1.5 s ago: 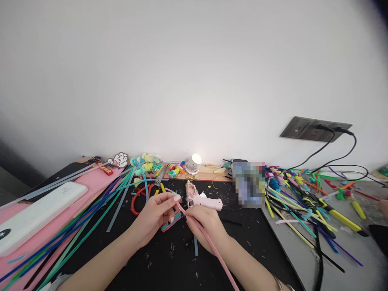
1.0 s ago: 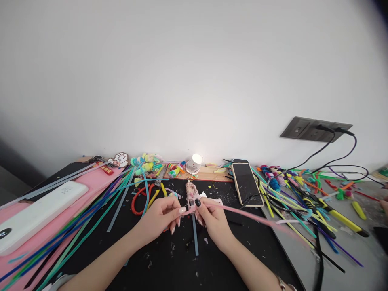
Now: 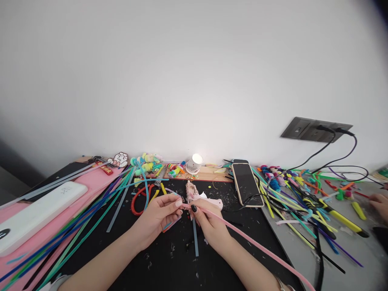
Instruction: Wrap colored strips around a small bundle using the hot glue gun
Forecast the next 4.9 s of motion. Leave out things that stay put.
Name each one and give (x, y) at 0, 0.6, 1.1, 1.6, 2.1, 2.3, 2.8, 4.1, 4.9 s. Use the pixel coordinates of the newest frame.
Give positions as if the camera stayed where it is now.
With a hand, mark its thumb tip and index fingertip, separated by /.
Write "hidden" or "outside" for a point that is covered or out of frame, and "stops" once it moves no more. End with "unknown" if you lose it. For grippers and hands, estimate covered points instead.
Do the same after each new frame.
pink pipe cleaner: (246, 236) (217, 192) (237, 208) (234, 195) (217, 182) (218, 181) (192, 163) (191, 152) (182, 148)
left hand: (184, 200)/(182, 201) (193, 235)/(180, 241) (191, 212)/(186, 213) (188, 205)/(187, 208) (191, 212)/(190, 215) (193, 215)/(189, 225) (175, 192)/(176, 194) (171, 191)/(173, 196) (168, 189)/(170, 196)
right hand: (194, 206)/(190, 218) (189, 210)/(201, 228) (197, 201)/(196, 220) (199, 201)/(204, 213) (199, 200)/(200, 206) (199, 201)/(199, 207) (208, 210)/(202, 193) (197, 204)/(192, 199) (197, 204)/(193, 199)

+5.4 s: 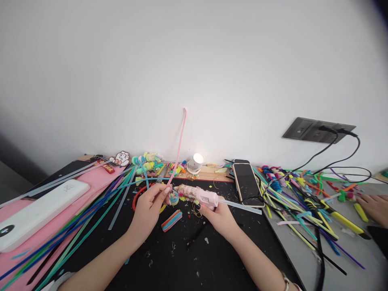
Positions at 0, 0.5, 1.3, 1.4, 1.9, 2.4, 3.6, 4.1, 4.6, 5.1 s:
pink pipe cleaner: (179, 147) (179, 146) (183, 150) (181, 149) (180, 148) (188, 151) (189, 153) (207, 169) (216, 204) (214, 209)
left hand: (169, 188)/(171, 198) (168, 188)/(171, 197) (171, 190)/(172, 200) (170, 189)/(172, 199) (170, 189)/(172, 198) (172, 191)/(173, 202) (172, 193)/(174, 202) (181, 201)/(179, 216) (179, 198)/(178, 210) (178, 196)/(180, 206)
right hand: (198, 204)/(193, 200) (197, 206)/(192, 201) (199, 204)/(193, 195) (199, 204)/(192, 195) (198, 204)/(191, 196) (197, 203)/(192, 194) (214, 205)/(210, 191) (208, 200)/(199, 185) (203, 202)/(192, 197) (198, 207)/(187, 201)

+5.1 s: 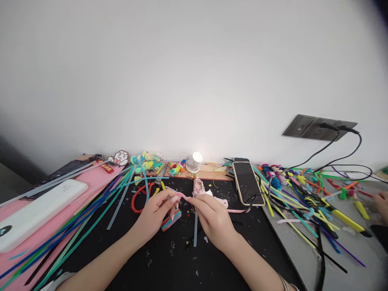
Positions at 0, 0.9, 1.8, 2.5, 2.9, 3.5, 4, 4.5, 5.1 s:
right hand: (197, 205)/(186, 200) (194, 210)/(182, 205) stops

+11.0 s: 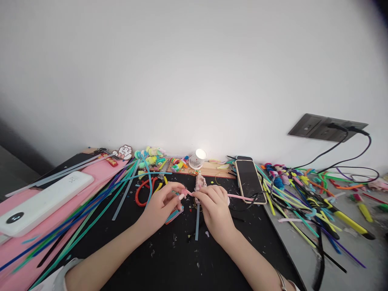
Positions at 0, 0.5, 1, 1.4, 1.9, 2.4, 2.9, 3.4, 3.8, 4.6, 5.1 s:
pink pipe cleaner: (221, 195) (221, 194) (221, 194) (221, 195) (221, 194) (211, 178) (196, 167) (185, 154) (188, 157) (202, 167) (197, 169)
pale pink hot glue gun: (205, 193) (205, 193) (205, 193) (205, 193) (205, 193) (205, 193) (204, 194) (203, 193) (208, 187) (214, 183) (210, 185)
left hand: (182, 195)/(185, 191) (183, 200)/(186, 197) (181, 199)/(183, 202) (182, 200)/(182, 205) (183, 202)/(181, 208) (184, 202)/(182, 207) (181, 196)/(179, 201) (178, 192)/(176, 196) (180, 194)/(177, 199) (186, 208)/(182, 214) (187, 212)/(184, 216)
right hand: (202, 197)/(191, 195) (202, 196)/(191, 196) (201, 199)/(190, 200) (200, 199)/(189, 201) (199, 199)/(189, 201) (200, 197)/(190, 197) (215, 200)/(211, 187) (214, 203)/(210, 190) (212, 193)/(209, 188) (204, 191)/(206, 184) (197, 194)/(201, 190)

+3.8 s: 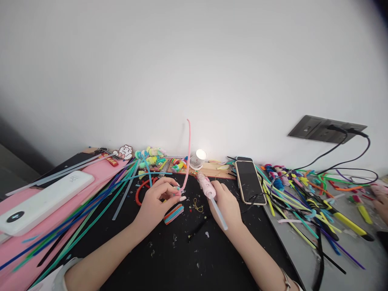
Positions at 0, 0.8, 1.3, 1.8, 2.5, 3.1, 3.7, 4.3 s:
pink pipe cleaner: (189, 158) (202, 168) (197, 169) (203, 167) (207, 166) (205, 166) (206, 165) (208, 164)
pale pink hot glue gun: (207, 188) (214, 183) (210, 185) (215, 183) (218, 183) stops
left hand: (180, 194)/(177, 199) (185, 208)/(182, 214) (186, 212)/(183, 216) (185, 209)/(189, 204) (195, 210)/(192, 205) (194, 210)/(191, 206) (191, 206)/(190, 204) (190, 203)/(188, 205)
right hand: (212, 194)/(209, 188) (203, 191)/(206, 184) (197, 194)/(200, 190) (201, 190)/(204, 184) (203, 190)/(205, 183) (201, 190)/(204, 187) (202, 189)/(204, 181) (204, 187)/(206, 180)

